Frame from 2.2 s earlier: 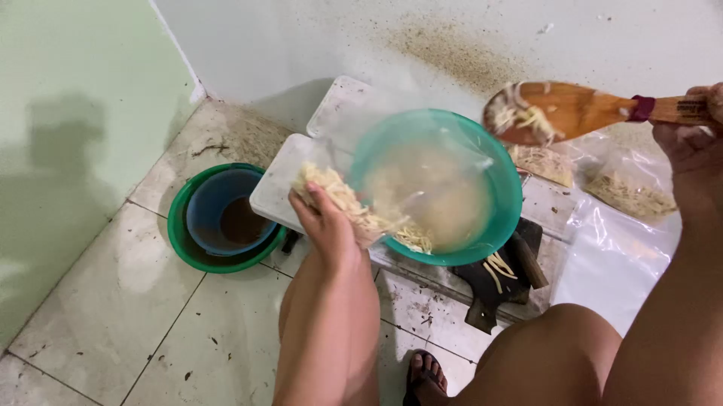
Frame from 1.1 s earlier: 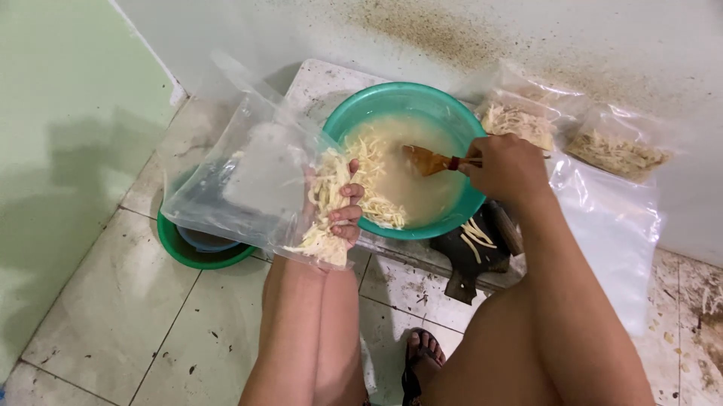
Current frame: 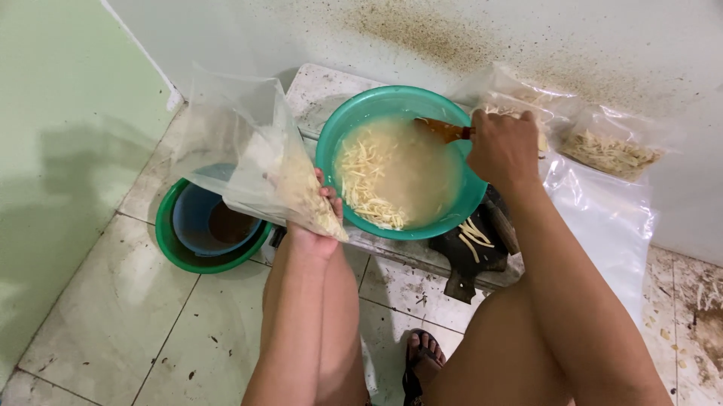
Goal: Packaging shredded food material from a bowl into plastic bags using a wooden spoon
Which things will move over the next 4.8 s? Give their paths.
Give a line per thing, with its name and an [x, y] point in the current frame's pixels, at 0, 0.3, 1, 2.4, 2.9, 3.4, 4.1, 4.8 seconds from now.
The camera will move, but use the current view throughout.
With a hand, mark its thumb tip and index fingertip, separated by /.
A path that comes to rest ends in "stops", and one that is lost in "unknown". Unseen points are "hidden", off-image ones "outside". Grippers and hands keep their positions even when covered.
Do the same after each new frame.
wooden spoon: [454, 132] [448, 150] [432, 187] [446, 187] [446, 185] [447, 189] [435, 193] [443, 185]
clear plastic bag with shredded food: [262, 160] [264, 160] [279, 154] [312, 156] stops
left hand: [291, 188]/[311, 169] [275, 191]/[311, 173] [281, 191]/[310, 179] [273, 176]/[309, 162] [272, 175]/[305, 163] [274, 177]/[308, 162] [278, 176]/[311, 164] [275, 171]/[313, 159]
right hand: [478, 140]/[481, 126] [472, 146]/[478, 148] [453, 174]/[465, 178] [467, 177]/[479, 182] [473, 174]/[483, 178] [469, 185]/[482, 188] [455, 182]/[465, 183] [466, 181]/[476, 185]

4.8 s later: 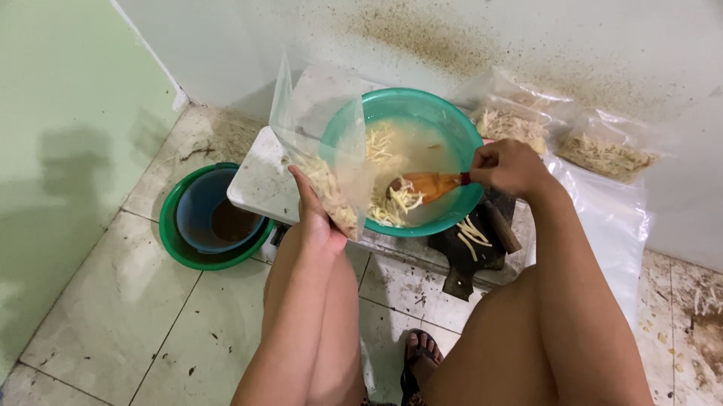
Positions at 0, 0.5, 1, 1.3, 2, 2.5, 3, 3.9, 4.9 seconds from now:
wooden spoon: [446, 182] [455, 162] [432, 172] [423, 172] [406, 173] [420, 167] [451, 163] [436, 179] [453, 163]
clear plastic bag with shredded food: [322, 152] [311, 150] [314, 152] [315, 151] [272, 148] [276, 148] [280, 146] [279, 146] [286, 142]
left hand: [285, 161]/[320, 153] [281, 164]/[317, 157] [279, 161]/[318, 155] [281, 166]/[319, 160] [278, 188]/[313, 174] [284, 186]/[320, 173] [285, 184]/[323, 173] [285, 183]/[323, 172] [274, 205]/[308, 195]
right hand: [468, 177]/[478, 181] [484, 157]/[493, 157] [455, 170]/[464, 172] [449, 169]/[454, 174] [431, 169]/[434, 170] [446, 167]/[449, 168] [482, 156]/[485, 158] [457, 167]/[465, 172] [481, 156]/[483, 159]

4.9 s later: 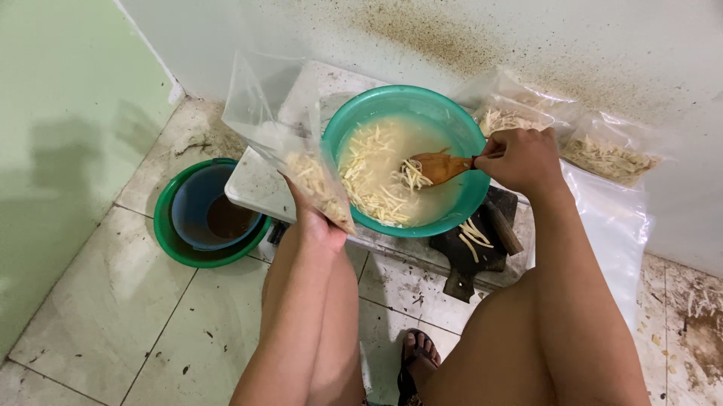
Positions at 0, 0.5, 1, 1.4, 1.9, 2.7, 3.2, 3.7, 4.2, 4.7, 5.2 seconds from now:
wooden spoon: [456, 166] [433, 182] [440, 182] [451, 177] [451, 181] [451, 184] [464, 178] [447, 183] [447, 191] [458, 184] [475, 183]
left hand: [274, 205]/[308, 194] [267, 211]/[301, 200] [261, 217]/[297, 205] [264, 219]/[298, 207] [265, 218]/[299, 206] [264, 219]/[298, 207] [265, 218]/[298, 205] [266, 216]/[298, 204] stops
right hand: [485, 160]/[487, 163] [453, 169]/[464, 173] [459, 174]/[471, 178] [476, 171]/[483, 170] [472, 170]/[486, 169] [470, 176]/[482, 177] [486, 173]/[493, 174] [464, 170]/[479, 174] [465, 176]/[481, 180] [479, 177]/[488, 178] [508, 179]/[502, 175]

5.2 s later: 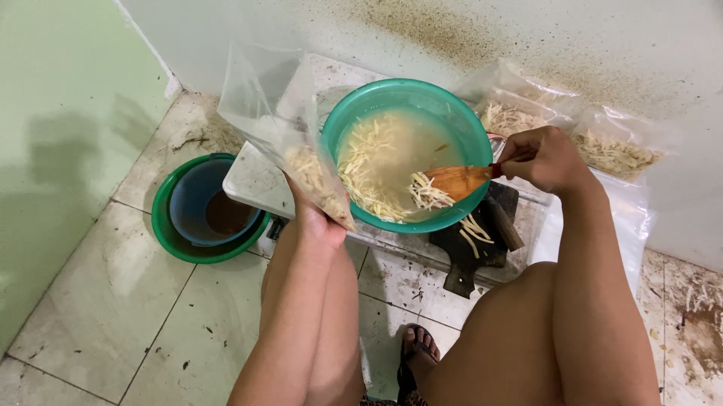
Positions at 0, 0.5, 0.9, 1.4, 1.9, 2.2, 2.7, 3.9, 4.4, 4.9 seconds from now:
wooden spoon: [474, 177] [449, 188] [454, 187] [455, 184] [462, 178] [473, 151] [493, 129] [505, 147] [511, 150] [527, 133]
clear plastic bag with shredded food: [282, 134] [285, 136] [299, 141] [323, 152] [325, 155] [329, 152] [340, 151] [340, 152] [348, 154] [359, 159]
left hand: [263, 208]/[295, 195] [281, 170]/[318, 160] [276, 166]/[314, 156] [264, 164]/[299, 160] [253, 166]/[280, 151] [256, 174]/[288, 156] [266, 170]/[298, 160] [267, 170]/[299, 160] [273, 171]/[300, 166] [282, 171]/[303, 165]
right hand: [507, 173]/[502, 169] [468, 175]/[476, 173] [478, 180]/[482, 175] [480, 178]/[483, 170] [485, 174]/[487, 168] [514, 152]/[499, 144] [556, 106]/[538, 119] [566, 117]/[553, 135] [567, 120]/[555, 135] [607, 114]/[586, 121]

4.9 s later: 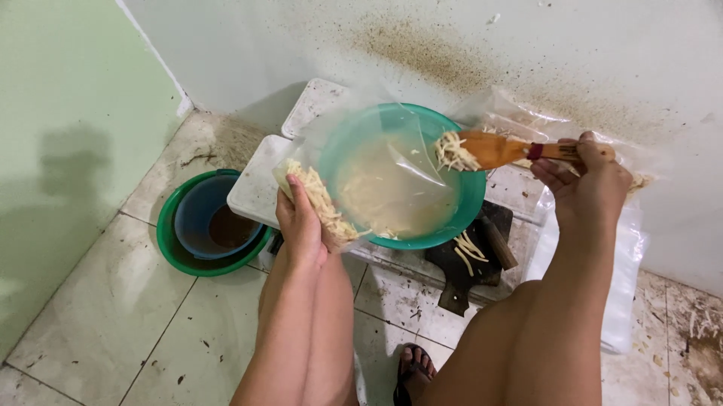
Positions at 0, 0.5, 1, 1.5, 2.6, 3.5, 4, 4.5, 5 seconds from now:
wooden spoon: [520, 151] [570, 139] [464, 170] [459, 197] [459, 200] [456, 195] [459, 195] [450, 191] [456, 178]
clear plastic bag with shredded food: [361, 171] [383, 184] [417, 197] [420, 200] [410, 197] [402, 191] [409, 192] [404, 192] [416, 195]
left hand: [289, 181]/[308, 177] [313, 184]/[325, 179] [337, 209]/[345, 192] [346, 216]/[370, 204] [341, 214]/[360, 203] [348, 207]/[348, 190] [349, 205]/[345, 190] [348, 206]/[347, 191] [357, 204]/[356, 192]
right hand: [593, 135]/[574, 141] [667, 126]/[639, 121] [502, 138]/[516, 131] [487, 173]/[504, 159] [487, 175]/[500, 164] [484, 180]/[498, 170] [487, 178]/[500, 170] [475, 171]/[491, 160] [503, 151]/[510, 148]

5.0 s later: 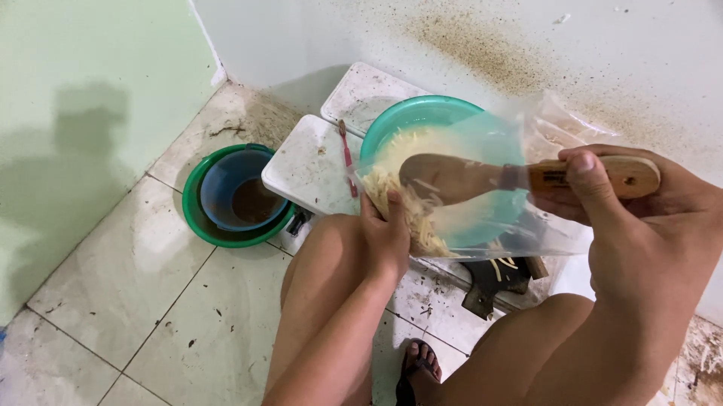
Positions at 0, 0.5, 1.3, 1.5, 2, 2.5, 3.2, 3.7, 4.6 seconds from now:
wooden spoon: [517, 177] [538, 180] [532, 200] [515, 192] [499, 179] [500, 187] [546, 198] [561, 177] [491, 142]
clear plastic bag with shredded food: [454, 192] [467, 189] [449, 193] [454, 193] [445, 195] [447, 197] [445, 184] [434, 179] [340, 132]
left hand: [394, 193]/[390, 181] [391, 196]/[394, 182] [373, 191]/[375, 174] [380, 191]/[387, 179] [392, 199]/[382, 179] [400, 200]/[387, 181] [388, 192]/[375, 180] [384, 188]/[356, 179] [317, 146]/[346, 141]
right hand: [576, 154]/[583, 152] [597, 160]/[606, 159] [606, 177]/[608, 176] [565, 173]/[574, 168] [564, 166]/[556, 166] [543, 194]/[543, 174] [605, 192]/[607, 172] [652, 168]/[638, 157] [503, 152]/[514, 136]

